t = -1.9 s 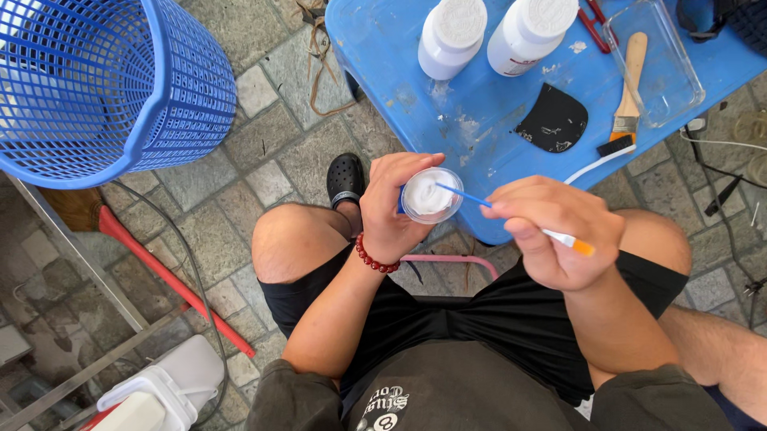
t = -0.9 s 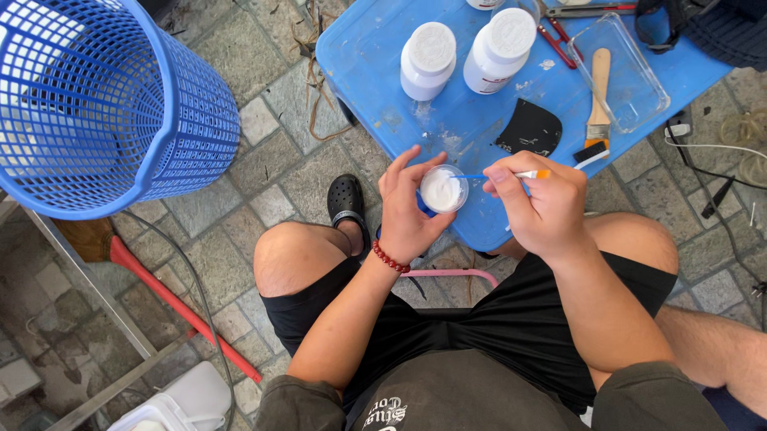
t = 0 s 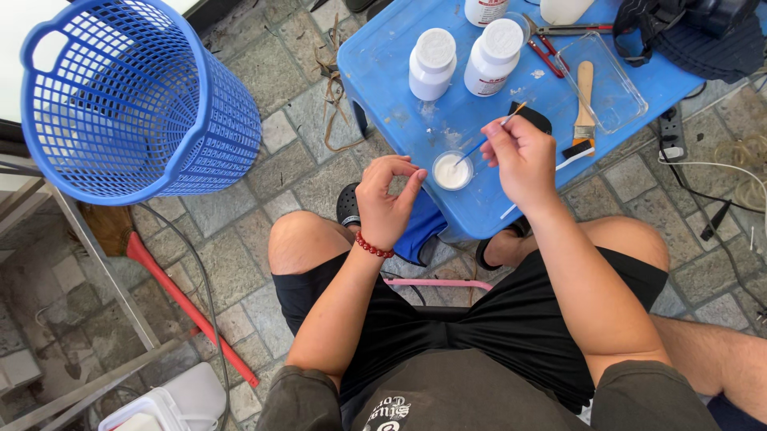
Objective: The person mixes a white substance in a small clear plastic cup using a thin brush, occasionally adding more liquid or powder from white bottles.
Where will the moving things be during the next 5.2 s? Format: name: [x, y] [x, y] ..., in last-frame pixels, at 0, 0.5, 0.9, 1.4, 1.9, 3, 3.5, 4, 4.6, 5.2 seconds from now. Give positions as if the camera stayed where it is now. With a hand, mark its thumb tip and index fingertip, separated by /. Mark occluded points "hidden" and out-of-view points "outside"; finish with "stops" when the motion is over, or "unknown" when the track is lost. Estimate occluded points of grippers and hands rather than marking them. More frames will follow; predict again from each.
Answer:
small clear plastic cup of white mixture: [452, 171] [452, 171] [452, 171] [452, 171] [452, 171] [451, 169] [447, 168] [441, 172] [430, 186] [425, 185]
thin blue-handled paintbrush: [489, 135] [482, 133] [491, 133] [491, 133] [487, 132] [479, 157] [490, 155] [494, 177] [476, 188] [485, 179]
left hand: [423, 171]/[413, 173] [449, 203]/[430, 149] [374, 212]/[340, 167] [333, 197]/[332, 184] [446, 208]/[436, 142] [452, 196]/[444, 141] [448, 188]/[438, 148] [451, 186]/[434, 149] [455, 188]/[431, 160] [448, 184]/[425, 159]
right hand: [487, 121]/[481, 129] [489, 133]/[487, 131] [331, 229]/[309, 197] [380, 219]/[378, 214] [476, 121]/[480, 107] [472, 155]/[476, 160] [483, 148]/[483, 153] [486, 174]/[487, 175] [463, 189]/[469, 183] [474, 170]/[475, 175]

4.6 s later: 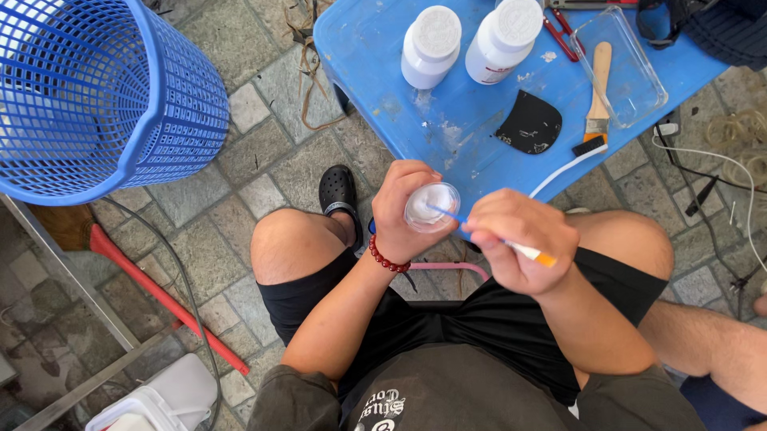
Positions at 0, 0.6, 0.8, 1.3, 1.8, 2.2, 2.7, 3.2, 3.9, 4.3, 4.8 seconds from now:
small clear plastic cup of white mixture: [431, 207] [426, 208] [425, 210] [426, 204] [425, 209] [421, 202] [417, 207] [419, 199] [421, 205] [416, 207] [422, 205]
thin blue-handled paintbrush: [491, 232] [501, 218] [493, 230] [512, 219] [481, 235] [497, 218] [488, 212] [511, 206] [507, 209] [515, 206] [510, 216]
left hand: [457, 202]/[432, 176] [449, 199]/[425, 176] [453, 198]/[426, 178] [451, 206]/[422, 174] [457, 198]/[420, 178] [449, 204]/[414, 168] [450, 198]/[420, 180] [444, 197]/[413, 167] [440, 179]/[405, 180] [440, 179]/[404, 174] [443, 179]/[414, 175]
right hand: [474, 226]/[482, 221] [486, 202]/[486, 207] [480, 214]/[482, 219] [497, 203]/[495, 205] [462, 224]/[464, 227] [480, 197]/[483, 202] [472, 196]/[474, 199] [504, 191]/[495, 198] [501, 200]/[490, 199] [507, 202]/[497, 204] [499, 207]/[494, 206]

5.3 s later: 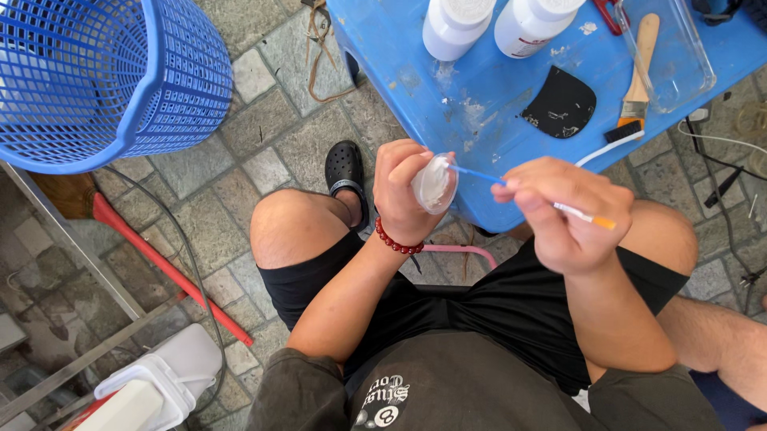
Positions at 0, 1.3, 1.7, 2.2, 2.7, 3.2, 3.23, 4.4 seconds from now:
small clear plastic cup of white mixture: [434, 184] [447, 195] [456, 204] [455, 203] [455, 210] [451, 199] [451, 201] [461, 171]
thin blue-handled paintbrush: [531, 195] [528, 207] [543, 215] [544, 221] [550, 218] [550, 206] [533, 208] [544, 161]
left hand: [456, 157]/[426, 154] [477, 196]/[442, 165] [483, 217]/[462, 180] [473, 222]/[462, 181] [476, 230]/[473, 188] [470, 213]/[454, 168] [470, 212]/[454, 169] [480, 187]/[460, 132]
right hand: [524, 180]/[515, 183] [503, 193]/[510, 198] [509, 195]/[523, 202] [512, 206]/[518, 211] [518, 197]/[524, 202] [527, 186]/[523, 194] [523, 189]/[520, 196] [539, 148]/[521, 156]

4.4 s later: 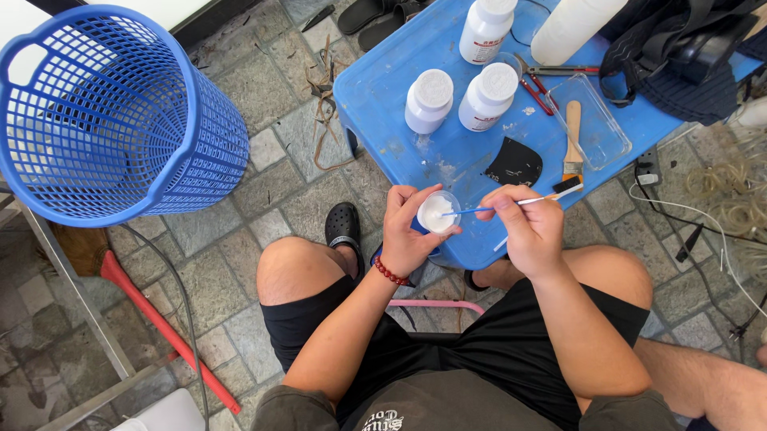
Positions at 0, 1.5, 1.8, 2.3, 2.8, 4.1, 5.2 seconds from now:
thin blue-handled paintbrush: [503, 205] [488, 184] [488, 184] [488, 184] [488, 184] [488, 184] [484, 197]
white plastic bottle with red label: [487, 99] [487, 99] [485, 114] [483, 130] [418, 249] [399, 208] [423, 195]
white screw cap: [497, 83] [497, 83] [498, 96] [506, 114] [426, 253] [487, 202] hidden
left hand: [459, 233]/[439, 188] [417, 201]/[401, 158] [421, 201]/[405, 165] [416, 194]/[397, 158] [429, 269]/[431, 220] [384, 222]/[403, 188] [399, 197]/[428, 185]
right hand: [500, 197]/[488, 205] [549, 148]/[563, 115] [467, 108]/[495, 55] [486, 120]/[513, 84] [428, 269]/[417, 225] [476, 217]/[494, 189] [467, 193]/[468, 194]

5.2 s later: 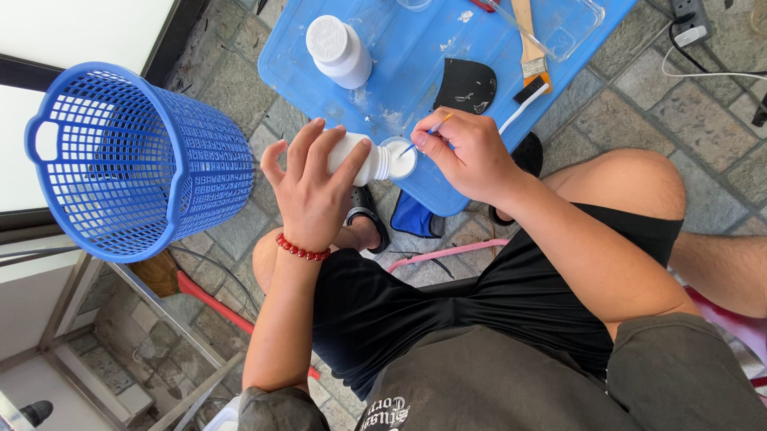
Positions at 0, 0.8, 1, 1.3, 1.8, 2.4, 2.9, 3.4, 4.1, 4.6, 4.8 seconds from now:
thin blue-handled paintbrush: [424, 135] [440, 135] [446, 130] [444, 129] [400, 143] [413, 123] [412, 131] stops
white plastic bottle with red label: [348, 159] [356, 154] [351, 149] [353, 154] [349, 157] [340, 153] [342, 154] [350, 171] [341, 179] [336, 162] [304, 151]
white screw cap: hidden [428, 137] [428, 137] [428, 137] [428, 137] [428, 137] [433, 131] [364, 149] [327, 158] [359, 128] [316, 114]
left hand: [349, 164]/[367, 142] [357, 158]/[378, 137] [352, 162]/[369, 135] [362, 171]/[349, 135] [375, 172]/[332, 135] [370, 170]/[322, 135] [373, 169]/[322, 135] [378, 186]/[330, 139] [360, 200]/[361, 140] [373, 174]/[333, 123] [364, 163]/[321, 102]
right hand: [413, 135]/[416, 136] [428, 134]/[429, 135] [432, 129]/[431, 132] [431, 125]/[432, 127] [403, 134]/[406, 137] [423, 123]/[422, 114] [441, 162]/[439, 107] [388, 166]/[350, 126] [353, 180]/[334, 141] [339, 126]/[371, 100] [326, 143]/[334, 96]

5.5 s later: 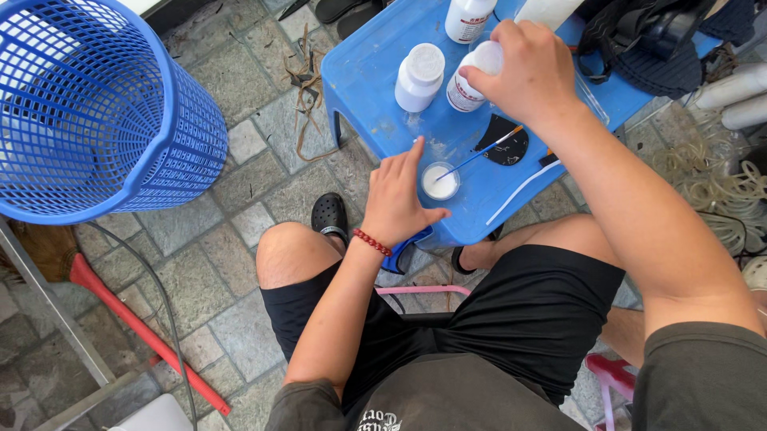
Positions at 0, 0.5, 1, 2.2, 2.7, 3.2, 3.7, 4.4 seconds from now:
small clear plastic cup of white mixture: [440, 182] [440, 182] [440, 182] [452, 200] stops
thin blue-handled paintbrush: [479, 153] [479, 153] [479, 153] [488, 186] [494, 171] [491, 173] [484, 172] [481, 168]
white plastic bottle with red label: [475, 79] [465, 72] [473, 55] [463, 67] stops
white screw cap: [489, 59] [472, 51] [479, 37] [479, 48] hidden hidden hidden hidden
white plastic bottle with cap: [419, 78] [419, 78] [431, 25] [434, 50] [434, 50] [434, 50] hidden hidden
left hand: [444, 218]/[418, 137] [440, 142]/[397, 87] [439, 61]/[417, 5] [450, 223]/[443, 173] [450, 221]/[438, 171] [450, 221]/[438, 170] [451, 224]/[438, 172] [450, 219]/[443, 183]
right hand: [472, 75]/[498, 47] [457, 72]/[474, 33] [468, 67]/[481, 29] [479, 185]/[480, 191] [479, 179]/[480, 182] [473, 182]/[478, 185] [472, 179]/[476, 185] [470, 179]/[471, 180]

